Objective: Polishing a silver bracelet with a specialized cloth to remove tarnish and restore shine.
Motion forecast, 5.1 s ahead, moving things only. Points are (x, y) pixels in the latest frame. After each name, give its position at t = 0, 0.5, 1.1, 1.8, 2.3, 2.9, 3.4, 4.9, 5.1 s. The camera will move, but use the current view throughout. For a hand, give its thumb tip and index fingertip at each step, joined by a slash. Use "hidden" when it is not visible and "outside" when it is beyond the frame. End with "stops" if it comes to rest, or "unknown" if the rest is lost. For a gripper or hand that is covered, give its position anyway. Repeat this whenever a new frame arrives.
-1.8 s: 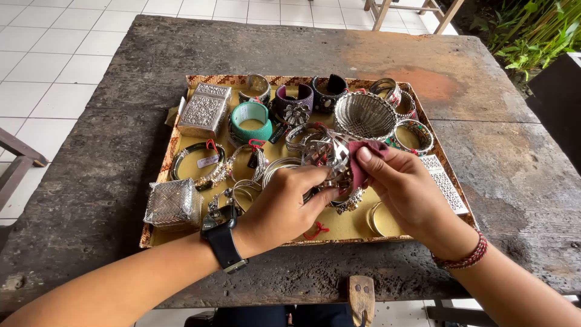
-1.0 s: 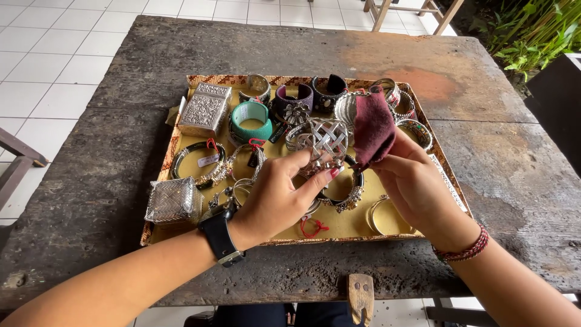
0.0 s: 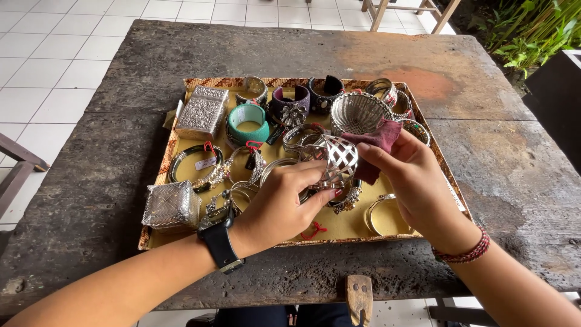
silver lattice cuff bracelet: (332, 162) (328, 154) (335, 159) (331, 155) (329, 155) (325, 152) stops
maroon polishing cloth: (376, 147) (369, 149) (359, 163) (370, 154) (366, 157) (363, 153) (356, 165) (358, 164) (351, 167)
left hand: (337, 194)/(325, 196) (330, 184)/(301, 196) (335, 193)/(338, 179) (331, 186)/(302, 197) (328, 184)/(304, 193) (326, 181)/(308, 191) (329, 188)/(306, 195) (326, 194)/(318, 191) (328, 193)/(322, 180)
right hand: (361, 149)/(365, 150) (367, 152)/(357, 150) (345, 171)/(338, 160) (356, 161)/(353, 156) (358, 155)/(345, 149) (363, 160)/(346, 151) (341, 176)/(337, 165) (344, 164)/(339, 176) (342, 180)/(334, 155)

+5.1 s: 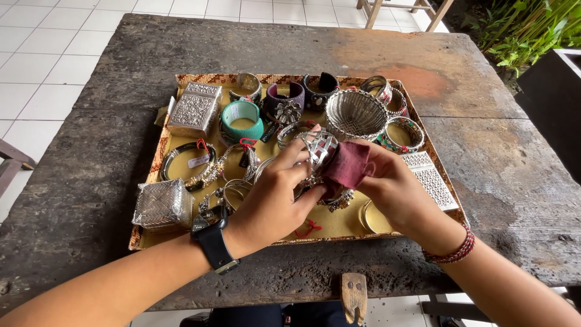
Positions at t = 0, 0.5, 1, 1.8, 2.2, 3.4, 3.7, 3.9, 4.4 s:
maroon polishing cloth: (347, 165) (346, 165) (351, 166) (351, 165) (353, 164) (353, 163) (363, 155) (362, 151) (358, 159)
left hand: (323, 192)/(317, 178) (325, 190)/(320, 174) (325, 191)/(319, 191) (320, 194)/(308, 199) (323, 192)/(320, 188) (324, 196)/(313, 192) (327, 193)/(310, 199) (323, 177)/(310, 190) (324, 180)/(323, 182)
right hand: (337, 179)/(330, 153) (338, 177)/(333, 157) (340, 173)/(331, 174) (338, 171)/(336, 171) (336, 174)/(333, 174) (340, 165)/(336, 170) (352, 150)/(342, 142) (357, 150)/(347, 141) (360, 168)/(352, 149)

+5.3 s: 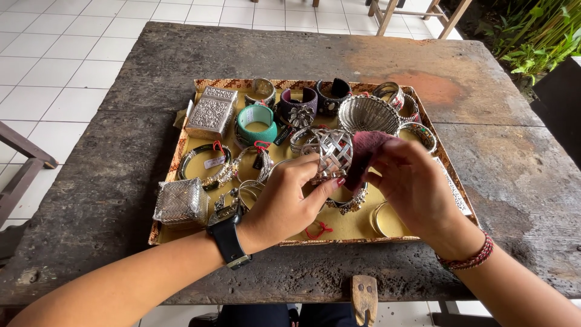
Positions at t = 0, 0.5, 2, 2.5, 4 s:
silver lattice cuff bracelet: (330, 155) (323, 150) (334, 158) (333, 176) (340, 160)
maroon polishing cloth: (367, 153) (367, 158) (356, 173) (349, 165) (360, 140)
left hand: (334, 178)/(325, 191) (331, 176)/(324, 182) (347, 193)/(323, 203) (349, 194)/(345, 191) (297, 112)/(266, 171)
right hand: (393, 144)/(379, 146) (377, 149)/(377, 145) (360, 170)/(339, 169) (349, 156)/(346, 184) (377, 138)/(366, 143)

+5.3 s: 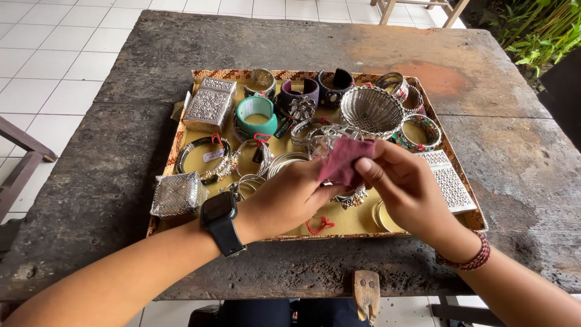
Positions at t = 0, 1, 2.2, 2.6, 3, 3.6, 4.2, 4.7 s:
silver lattice cuff bracelet: (331, 145) (334, 136) (336, 141) (344, 148) (344, 148) (340, 145) (339, 144) (333, 148)
maroon polishing cloth: (346, 161) (392, 123) (369, 151) (360, 164) (363, 165) (363, 162) (362, 160) (363, 150)
left hand: (345, 190)/(349, 181) (338, 168)/(331, 173) (340, 176)/(330, 181) (346, 191)/(349, 185) (345, 192)/(329, 196) (344, 186)/(328, 196) (341, 183)/(313, 195) (342, 189)/(345, 181)
right hand: (353, 165)/(346, 172) (424, 108)/(393, 123) (372, 161)/(366, 138) (353, 168)/(345, 168) (356, 161)/(354, 177) (354, 160)/(354, 171) (359, 167)/(352, 150) (359, 161)/(347, 123)

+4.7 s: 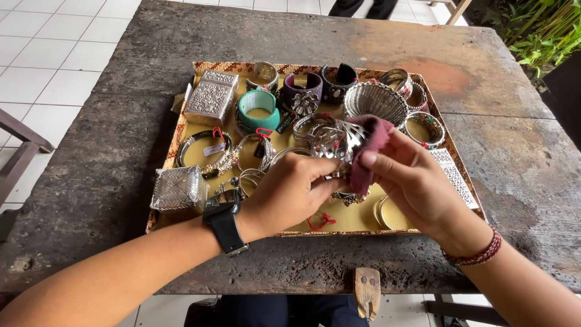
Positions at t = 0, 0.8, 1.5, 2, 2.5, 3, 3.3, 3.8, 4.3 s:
silver lattice cuff bracelet: (338, 145) (345, 160) (348, 161) (342, 143) (338, 150) (332, 149) (321, 144) (326, 142) (335, 140)
maroon polishing cloth: (369, 148) (378, 162) (386, 159) (387, 129) (370, 129) (360, 139) (354, 146) (357, 142) (386, 150)
left hand: (345, 187)/(349, 179) (345, 192)/(358, 188) (345, 192)/(360, 189) (348, 180)/(318, 189) (347, 185)/(345, 180) (343, 187)/(355, 173) (344, 178)/(352, 171) (341, 176)/(349, 160) (343, 173)/(312, 189)
right hand: (364, 159)/(352, 120) (370, 173)/(355, 155) (376, 177)/(364, 152) (401, 132)/(382, 129) (383, 151)/(375, 143) (386, 156)/(363, 142) (372, 165)/(356, 152) (384, 155)/(367, 139) (405, 121)/(377, 134)

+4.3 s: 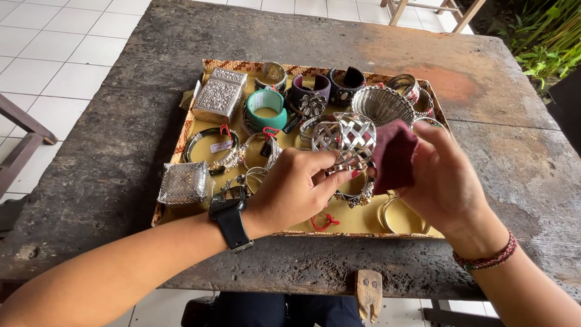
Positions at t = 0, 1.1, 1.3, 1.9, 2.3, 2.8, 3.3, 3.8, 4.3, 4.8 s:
silver lattice cuff bracelet: (344, 143) (353, 152) (351, 149) (344, 142) (342, 149) (351, 157) (354, 160) (355, 168) (347, 148) (339, 152)
maroon polishing cloth: (394, 154) (387, 159) (386, 153) (384, 138) (380, 139) (390, 156) (391, 155) (392, 158) (402, 128) (381, 141)
left hand: (351, 176)/(319, 190) (357, 192)/(348, 192) (351, 187)/(344, 189) (346, 179)/(324, 189) (338, 178)/(326, 187) (334, 178)/(345, 182) (337, 178)/(353, 180) (339, 182)/(358, 190) (345, 180)/(339, 170) (350, 184)/(331, 189)
right hand: (415, 126)/(385, 138) (383, 160)/(368, 162) (363, 178)/(374, 169) (390, 150)/(377, 128) (374, 168)/(380, 153) (386, 162)/(387, 173) (384, 167)/(380, 159) (385, 166)/(377, 166) (397, 142)/(391, 134) (393, 157)/(365, 131)

